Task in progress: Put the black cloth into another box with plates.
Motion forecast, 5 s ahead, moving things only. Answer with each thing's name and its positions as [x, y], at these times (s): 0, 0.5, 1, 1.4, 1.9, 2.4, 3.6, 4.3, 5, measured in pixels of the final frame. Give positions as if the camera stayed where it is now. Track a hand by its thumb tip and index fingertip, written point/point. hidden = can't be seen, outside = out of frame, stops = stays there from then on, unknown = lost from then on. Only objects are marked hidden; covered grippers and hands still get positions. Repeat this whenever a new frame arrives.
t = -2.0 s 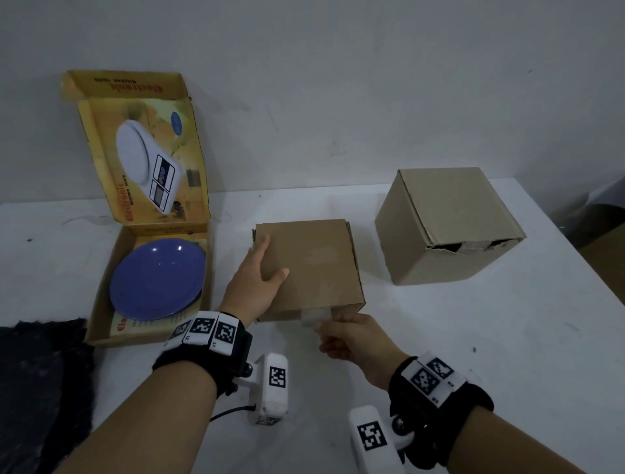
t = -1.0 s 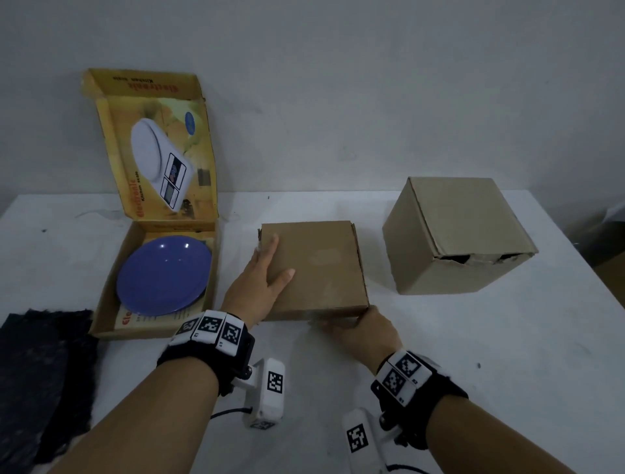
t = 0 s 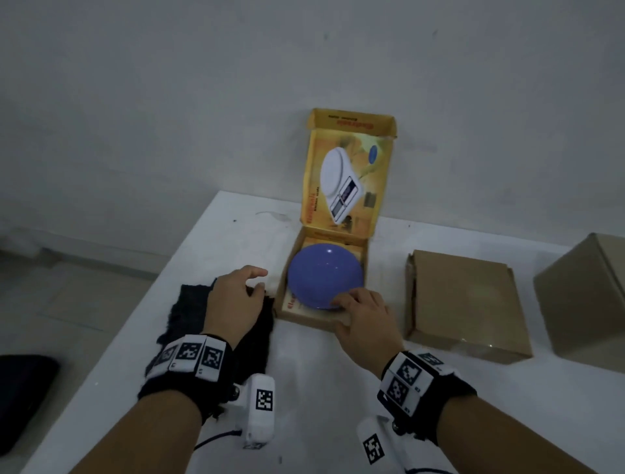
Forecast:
small black cloth piece: [195, 318] [253, 333] [249, 340] [299, 377] [320, 375] [368, 332] [360, 280] [325, 322] [327, 316]
left hand: [261, 283]/[267, 272] [234, 290]/[225, 275] [210, 278]/[213, 279] [262, 317]/[256, 323] [285, 282]/[279, 270] [278, 286]/[279, 266] [287, 273]/[288, 245] [289, 279]/[292, 253] [289, 281]/[294, 255]
right hand: [334, 317]/[330, 298] [279, 315]/[291, 304] [247, 333]/[262, 328] [332, 363]/[338, 350] [303, 413]/[315, 361] [387, 323]/[363, 309] [345, 292]/[355, 271] [334, 316]/[323, 319] [319, 417]/[306, 372]

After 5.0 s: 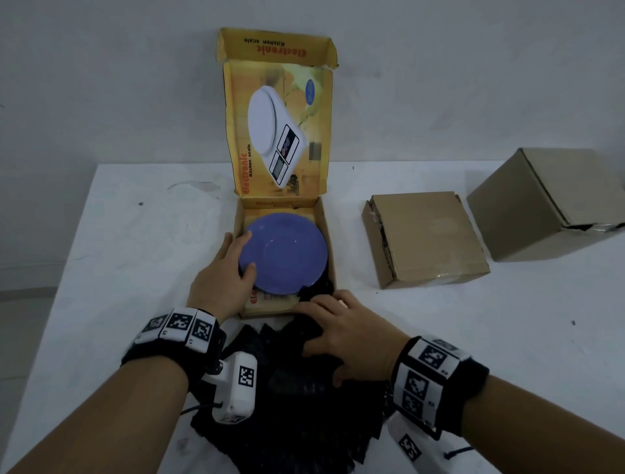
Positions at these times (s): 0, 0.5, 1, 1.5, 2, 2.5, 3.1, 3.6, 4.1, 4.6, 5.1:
small black cloth piece: [317, 357] [348, 262] [314, 219] [304, 203] [306, 206] [309, 212] stops
small black cloth piece: hidden [327, 372] [327, 372] [327, 372] [327, 372] [310, 367] [338, 294] [312, 276] [330, 238] [324, 246] [249, 304]
left hand: [252, 263]/[247, 231] [254, 264]/[249, 233] [261, 266]/[249, 225] [255, 260]/[245, 225] [255, 260]/[244, 225] [248, 260]/[232, 230] [251, 257]/[234, 232] [251, 256]/[234, 232] [249, 257]/[234, 232] [243, 252]/[235, 232] [235, 252]/[232, 230]
right hand: [339, 397]/[309, 358] [363, 257]/[352, 248] [329, 218]/[332, 208] [314, 212]/[310, 212] [306, 232]/[288, 205] [316, 398]/[297, 348] [356, 290]/[349, 287] [302, 303]/[321, 251] [338, 231]/[341, 219] [323, 244]/[330, 238] [266, 301]/[249, 297]

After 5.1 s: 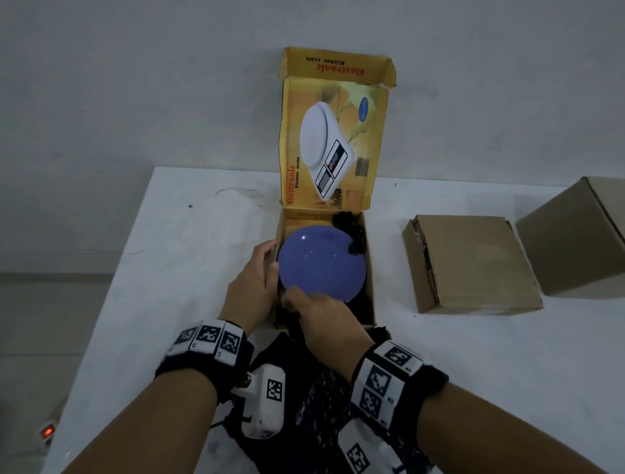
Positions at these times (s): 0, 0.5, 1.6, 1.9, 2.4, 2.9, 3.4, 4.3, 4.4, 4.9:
small black cloth piece: hidden hidden [356, 368] [374, 319] [388, 260] [302, 210] [290, 226] [301, 222] stops
small black cloth piece: hidden hidden hidden [358, 392] [358, 392] [358, 392] [358, 392] [360, 400] [363, 388] [367, 277]
left hand: [276, 261]/[274, 240] [292, 257]/[295, 226] [292, 261]/[291, 233] [292, 261]/[293, 232] [293, 261]/[294, 232] [293, 257]/[275, 228] [288, 260]/[273, 226] [295, 271]/[280, 238] [295, 272]/[278, 238] [295, 271]/[274, 240]
right hand: [305, 314]/[287, 308] [297, 308]/[286, 311] [348, 374]/[332, 369] [399, 290]/[375, 282] [379, 264]/[381, 261] [323, 221]/[307, 212] [315, 244]/[287, 226] [347, 381]/[336, 373] [355, 356]/[331, 354] [370, 273]/[381, 271]

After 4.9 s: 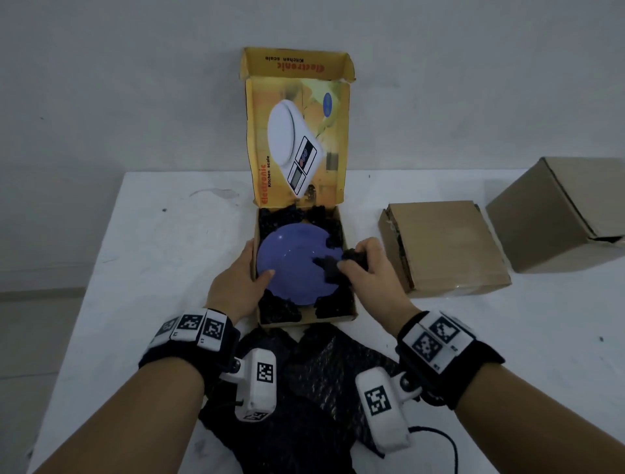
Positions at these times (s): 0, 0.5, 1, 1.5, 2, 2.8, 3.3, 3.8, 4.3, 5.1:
small black cloth piece: [340, 266] [301, 308] stops
small black cloth piece: [337, 376] [337, 376] [337, 376] [365, 404] [348, 257] [296, 210] [294, 211] [292, 211] [294, 212] [304, 216]
left hand: [272, 267]/[251, 238] [270, 268]/[251, 235] [270, 267]/[249, 235] [271, 267]/[253, 233] [269, 263]/[253, 236] [272, 256]/[254, 225] [273, 254]/[259, 234] [273, 254]/[256, 232] [272, 252]/[257, 231] [266, 249]/[245, 222]
right hand: [344, 262]/[353, 259] [319, 324]/[297, 316] [328, 326]/[317, 326] [345, 388]/[326, 362] [353, 241]/[355, 233] [321, 232]/[310, 220] [304, 219]/[304, 216] [304, 229]/[295, 219] [309, 247]/[301, 215] [333, 304]/[330, 229]

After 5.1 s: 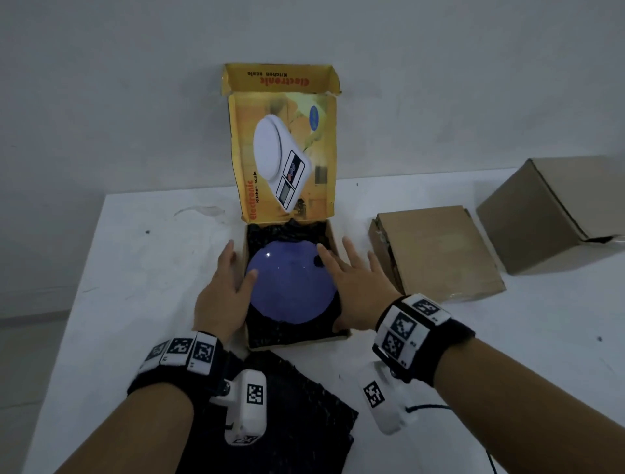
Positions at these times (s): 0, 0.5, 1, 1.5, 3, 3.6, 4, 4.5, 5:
black cloth sheet: [291, 415] [291, 415] [285, 417] [291, 393] [299, 409] stops
left hand: [255, 270]/[232, 241] [259, 274]/[242, 247] [245, 289]/[245, 265] [245, 290]/[246, 266] [263, 289]/[243, 257] stops
right hand: [326, 323]/[320, 246] [331, 319]/[318, 263] [286, 410]/[293, 378] [317, 356]/[325, 360] [324, 310]/[310, 291] [330, 303]/[311, 289] [315, 318]/[311, 308] [321, 318]/[331, 333] [324, 314]/[328, 324]

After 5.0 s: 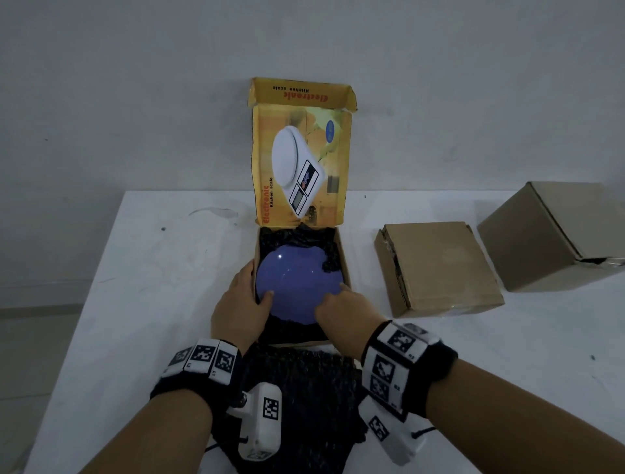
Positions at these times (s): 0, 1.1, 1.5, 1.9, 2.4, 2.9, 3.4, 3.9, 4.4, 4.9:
black cloth sheet: [305, 403] [286, 412] [324, 303] [310, 277] [297, 278] [292, 279] [304, 289] [304, 289] hidden hidden
black cloth sheet: hidden hidden [297, 415] [297, 415] [297, 415] [297, 415] [291, 434] [338, 389] [309, 283] [295, 286]
left hand: [271, 289]/[253, 259] [264, 292]/[258, 264] [250, 285]/[257, 271] [250, 283]/[258, 273] [257, 277]/[255, 262] [254, 276]/[254, 260] [255, 284]/[255, 264] [256, 285]/[256, 267] [254, 283]/[260, 263] [255, 284]/[260, 262]
right hand: [330, 314]/[333, 324] [304, 440]/[298, 395] [355, 296]/[344, 303] [332, 269]/[339, 260] [281, 307]/[282, 257] [279, 291]/[283, 275] [282, 412]/[296, 373] [341, 361]/[341, 343] [321, 264]/[340, 240] [281, 310]/[276, 271]

